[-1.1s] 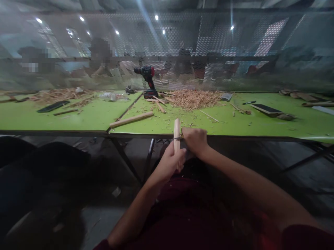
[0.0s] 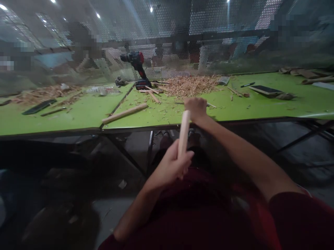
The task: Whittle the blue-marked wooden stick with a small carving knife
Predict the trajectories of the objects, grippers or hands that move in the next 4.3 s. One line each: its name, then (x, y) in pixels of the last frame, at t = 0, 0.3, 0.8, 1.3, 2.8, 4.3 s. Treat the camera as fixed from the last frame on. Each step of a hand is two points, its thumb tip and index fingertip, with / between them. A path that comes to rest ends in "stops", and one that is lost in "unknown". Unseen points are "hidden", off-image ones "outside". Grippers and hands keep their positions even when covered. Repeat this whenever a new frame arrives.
blue-marked wooden stick: (183, 139) (178, 133) (175, 133) (180, 135) (189, 148) (187, 142)
small carving knife: (186, 103) (183, 126) (180, 133) hidden (204, 117) (209, 119)
left hand: (193, 149)/(183, 148) (189, 139)/(180, 141) (190, 140)/(180, 140) (190, 145)/(180, 145) (187, 162)/(190, 166) (191, 164)/(194, 164)
right hand: (188, 104)/(186, 106) (186, 122)/(185, 126) (180, 126)/(181, 129) unknown

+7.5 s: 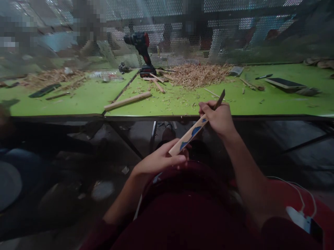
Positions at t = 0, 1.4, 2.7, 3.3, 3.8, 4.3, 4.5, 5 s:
blue-marked wooden stick: (189, 136) (178, 124) (181, 127) (178, 121) (168, 117) (188, 133) (180, 125) (178, 120)
small carving knife: (218, 103) (186, 130) (184, 136) (184, 125) (195, 104) (206, 82) (213, 90) (183, 123)
left hand: (187, 152)/(191, 147) (194, 134)/(185, 140) (193, 137)/(185, 144) (192, 131)/(182, 137) (183, 123)/(173, 131) (197, 140)/(185, 147) (192, 134)/(182, 142) (188, 129)/(181, 136)
right hand: (199, 103)/(200, 114) (188, 122)/(187, 124) (184, 132)/(187, 135) (187, 116)/(187, 119) unknown

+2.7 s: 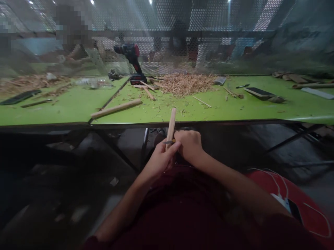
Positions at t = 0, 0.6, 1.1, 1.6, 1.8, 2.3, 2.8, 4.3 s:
blue-marked wooden stick: (171, 133) (167, 128) (157, 124) (176, 138) (169, 131) (167, 126) (179, 139) (174, 130)
small carving knife: (174, 142) (173, 131) (183, 110) (193, 91) (199, 97) (173, 129) (207, 95) (207, 81)
left hand: (181, 142)/(175, 149) (180, 136)/(171, 143) (172, 130)/(163, 137) (185, 145)/(174, 152) (181, 140)/(172, 148) (176, 134)/(171, 141) (185, 146)/(179, 152) (180, 140)/(175, 150)
right hand: (174, 138)/(177, 140) (176, 122)/(176, 125) unknown

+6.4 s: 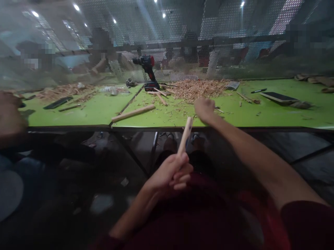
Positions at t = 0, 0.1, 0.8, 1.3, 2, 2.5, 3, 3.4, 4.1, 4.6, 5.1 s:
blue-marked wooden stick: (183, 142) (177, 141) (179, 140) (178, 139) (179, 142) (181, 142) (181, 141) (176, 140) (183, 142) (181, 141) (171, 140)
small carving knife: hidden (213, 104) (185, 139) (208, 104) (184, 138) (202, 109) (185, 143) (180, 134) (196, 111) (186, 146) (176, 134)
left hand: (184, 148)/(183, 158) (181, 148)/(182, 158) (189, 145)/(183, 154) (188, 151)/(182, 160) (191, 149)/(183, 157) (185, 155)/(184, 163) (187, 152)/(184, 162) (183, 148)/(179, 159) (187, 155)/(185, 165) (187, 152)/(185, 163) (185, 153)/(180, 162)

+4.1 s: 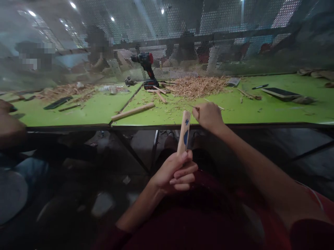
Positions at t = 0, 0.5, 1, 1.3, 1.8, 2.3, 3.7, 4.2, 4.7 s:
blue-marked wooden stick: (183, 139) (181, 138) (172, 137) (188, 141) (182, 140) (197, 155) (181, 146) (181, 145) (188, 146)
small carving knife: (196, 108) (186, 144) (177, 132) (209, 103) (187, 144) (196, 111) (188, 128) (186, 127) (207, 104)
left hand: (188, 152)/(186, 163) (188, 149)/(186, 160) (185, 150)/(181, 160) (192, 155)/(189, 163) (190, 150)/(186, 159) (202, 171)/(196, 175) (185, 160)/(181, 164) (189, 157)/(184, 163) (194, 165)/(190, 170)
right hand: (195, 109)/(196, 114) (187, 135)/(188, 139) (183, 119)/(183, 122) (209, 104)/(208, 108) (190, 138)/(190, 142) (199, 111)/(198, 113) (192, 122)/(191, 124) (189, 121)/(188, 124) (207, 106)/(207, 108)

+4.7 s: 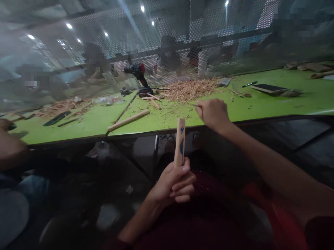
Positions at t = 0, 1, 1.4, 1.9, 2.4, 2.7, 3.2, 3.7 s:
blue-marked wooden stick: (180, 148) (179, 150) (176, 146) (178, 147) (161, 151) (168, 153) (169, 153) (177, 149)
small carving knife: (197, 106) (198, 104) (184, 137) (199, 105) (194, 159) (190, 158) (199, 146) (190, 127)
left hand: (187, 166)/(183, 172) (190, 166)/(186, 170) (188, 159)/(181, 165) (190, 162)/(185, 166) (174, 148)/(173, 159) (176, 146)/(170, 152) (161, 149)/(163, 150) (186, 168)/(182, 167)
right hand: (197, 107)/(198, 109) (197, 106)/(199, 108) (189, 130)/(188, 134) (199, 107)/(199, 114) (181, 158)/(183, 166) (177, 157)/(176, 163) (185, 147)/(188, 156) (176, 131)/(181, 138)

